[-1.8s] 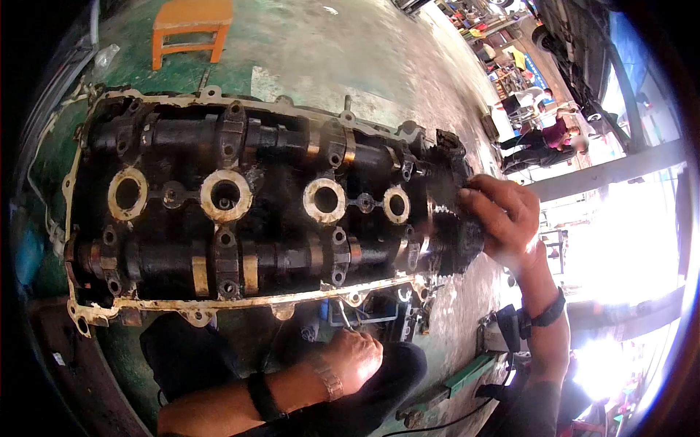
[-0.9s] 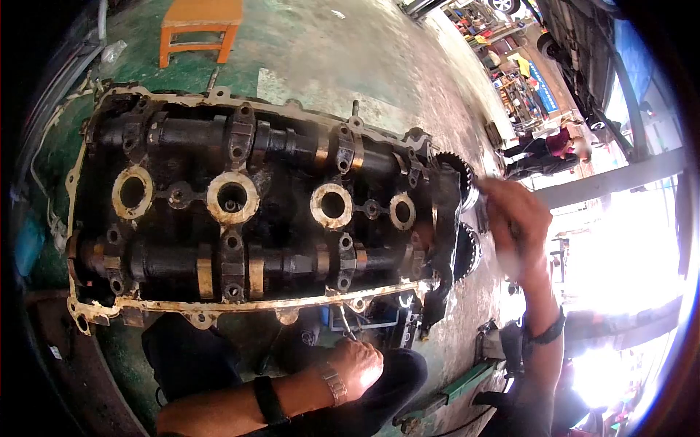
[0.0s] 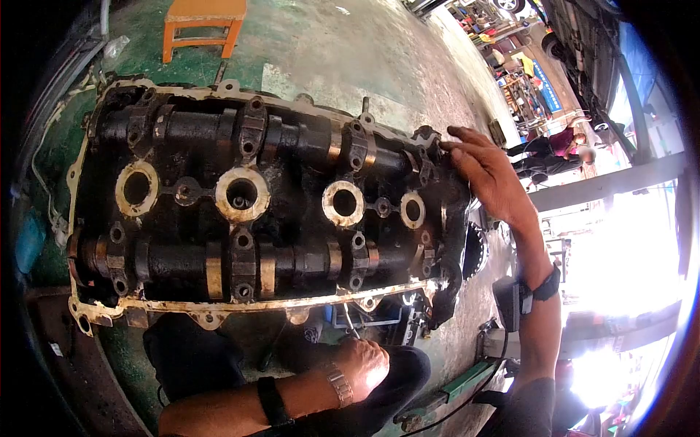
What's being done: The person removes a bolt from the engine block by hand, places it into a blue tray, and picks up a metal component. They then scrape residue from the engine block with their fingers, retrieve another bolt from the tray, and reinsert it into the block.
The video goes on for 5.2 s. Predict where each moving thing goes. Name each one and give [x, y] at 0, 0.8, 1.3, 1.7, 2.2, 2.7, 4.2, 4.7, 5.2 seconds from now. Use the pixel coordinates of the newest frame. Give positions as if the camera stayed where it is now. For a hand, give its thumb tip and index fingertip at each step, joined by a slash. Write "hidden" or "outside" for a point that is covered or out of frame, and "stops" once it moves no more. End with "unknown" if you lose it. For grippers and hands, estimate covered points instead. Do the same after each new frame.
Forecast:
left hand: [363, 366]/[367, 352] [363, 368]/[365, 356] [366, 368]/[368, 355] [361, 367]/[365, 354] [362, 370]/[365, 352] [414, 345]/[428, 336] [445, 277]/[459, 226] [438, 277]/[463, 230] [457, 288]/[498, 253]
right hand: [456, 156]/[450, 147] [456, 222]/[471, 171] [455, 205]/[463, 166] [459, 212]/[464, 177] [508, 201]/[520, 179] [483, 271]/[483, 263] [507, 305]/[503, 287] [506, 302]/[500, 285] [499, 292]/[495, 280]

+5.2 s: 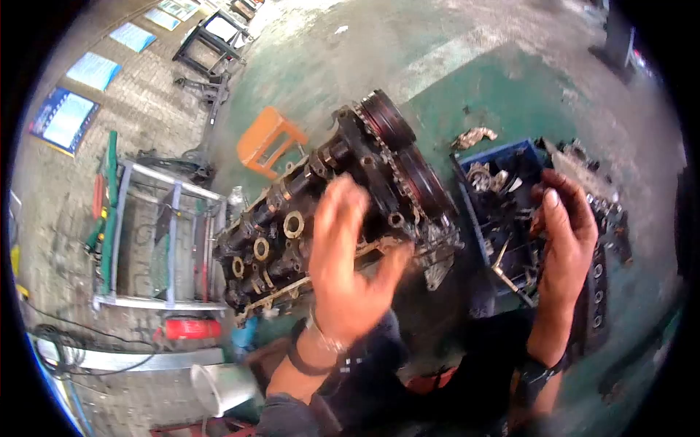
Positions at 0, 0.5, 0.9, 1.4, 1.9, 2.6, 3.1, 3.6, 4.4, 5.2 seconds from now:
left hand: [388, 238]/[360, 185] [458, 332]/[456, 317] [448, 340]/[448, 321] [435, 338]/[439, 324] [430, 338]/[435, 320] [431, 341]/[435, 325] [434, 341]/[435, 332] [437, 339]/[440, 329] stops
right hand: [550, 190]/[545, 171] [400, 205]/[384, 167] [355, 155]/[328, 132] [353, 143]/[330, 125] [349, 145]/[327, 125] [346, 147]/[327, 127] [351, 139]/[327, 119] [335, 143]/[324, 123] [374, 198]/[354, 163] [379, 226]/[354, 175]

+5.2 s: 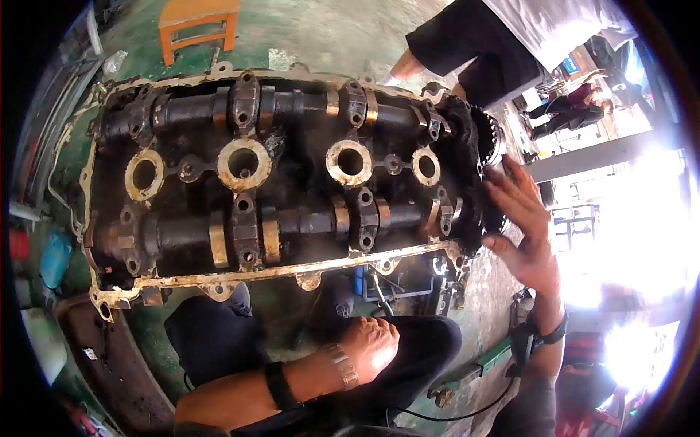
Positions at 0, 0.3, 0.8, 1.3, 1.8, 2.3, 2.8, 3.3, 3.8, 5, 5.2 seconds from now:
left hand: [378, 344]/[381, 329] [378, 344]/[379, 331] [376, 351]/[378, 331] [367, 354]/[372, 334] [363, 353]/[369, 334] [367, 353]/[369, 340] [370, 354]/[371, 344] [374, 354]/[372, 344] [368, 360]/[372, 341] [364, 362]/[365, 349] [362, 360]/[363, 348]
right hand: [481, 236]/[485, 180] [476, 246]/[479, 191] [498, 244]/[538, 185] [483, 236]/[488, 222] [481, 245]/[485, 235] [481, 244]/[483, 235] [482, 244]/[484, 235] [508, 244]/[511, 233] [482, 201]/[489, 167] [459, 242]/[463, 231] [460, 241]/[463, 231]

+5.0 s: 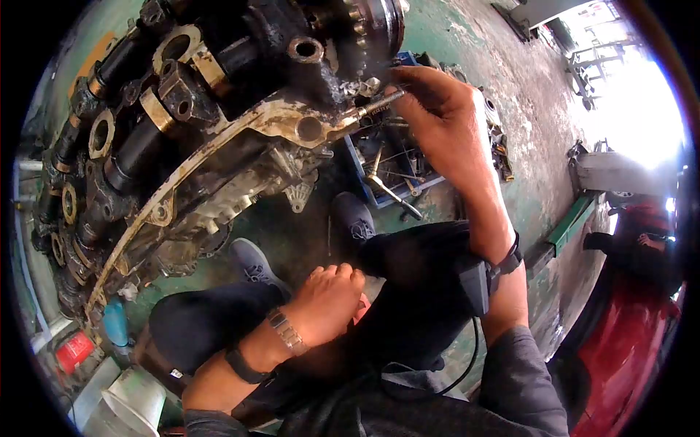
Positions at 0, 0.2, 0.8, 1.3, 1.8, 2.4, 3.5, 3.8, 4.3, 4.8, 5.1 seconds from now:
L-shaped metal socket wrench: [381, 186] [381, 186] [381, 186] [381, 186] [381, 186] [381, 186] [381, 186] [380, 168] [408, 165] [437, 139] [424, 160]
left hand: [354, 301]/[352, 284] [352, 300]/[350, 283] [344, 307]/[352, 283] [345, 301]/[349, 287] [351, 300]/[350, 283] [351, 297]/[346, 278] [367, 279]/[355, 223] [355, 279]/[339, 217] [358, 280]/[349, 213] [355, 276]/[342, 211] [352, 277]/[332, 212]
right hand: [389, 92]/[395, 74] [391, 91]/[396, 74] [388, 95]/[391, 74] [389, 96]/[391, 77] [391, 93]/[394, 75] [390, 89]/[392, 68] [407, 179]/[409, 173] [372, 164]/[380, 167] [409, 163]/[403, 160] [431, 139]/[436, 131] [419, 162]/[426, 151]

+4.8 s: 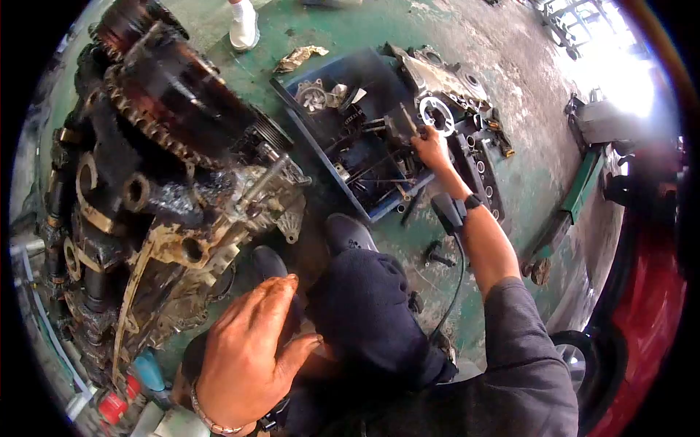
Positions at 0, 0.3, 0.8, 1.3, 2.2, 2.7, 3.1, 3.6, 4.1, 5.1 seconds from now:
L-shaped metal socket wrench: [419, 134] [408, 162] stops
dark steel bolt: hidden hidden hidden hidden hidden hidden hidden hidden outside [152, 221]
left hand: [316, 339]/[289, 278] [315, 338]/[283, 278] [309, 340]/[282, 273] [326, 336]/[279, 269] [317, 334]/[279, 272] [311, 330]/[285, 274] [312, 324]/[285, 268] [317, 317]/[293, 267] [307, 327]/[281, 274] [285, 337]/[260, 289]
right hand: [412, 136]/[417, 126] [403, 165]/[408, 152] [389, 231]/[390, 220] [368, 203]/[371, 195] [362, 207]/[365, 193] [367, 205]/[362, 197] [367, 201]/[363, 194] [370, 179]/[380, 169] unknown

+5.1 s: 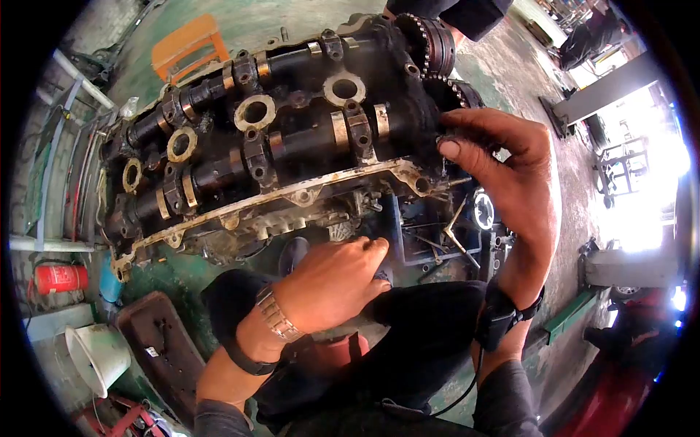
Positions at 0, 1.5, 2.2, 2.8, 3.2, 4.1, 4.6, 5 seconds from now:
left hand: [382, 284]/[379, 244] [390, 283]/[387, 243] [389, 284]/[386, 245] [414, 262]/[418, 191] [439, 237]/[400, 142] [429, 229]/[404, 137] [432, 230]/[402, 142] [431, 229]/[409, 144]
right hand: [450, 143]/[448, 113] [442, 131]/[464, 137] [446, 134]/[462, 131] [449, 140]/[454, 118] [446, 138]/[455, 126] [446, 137]/[465, 132] [446, 130]/[464, 126] [436, 137]/[455, 129]

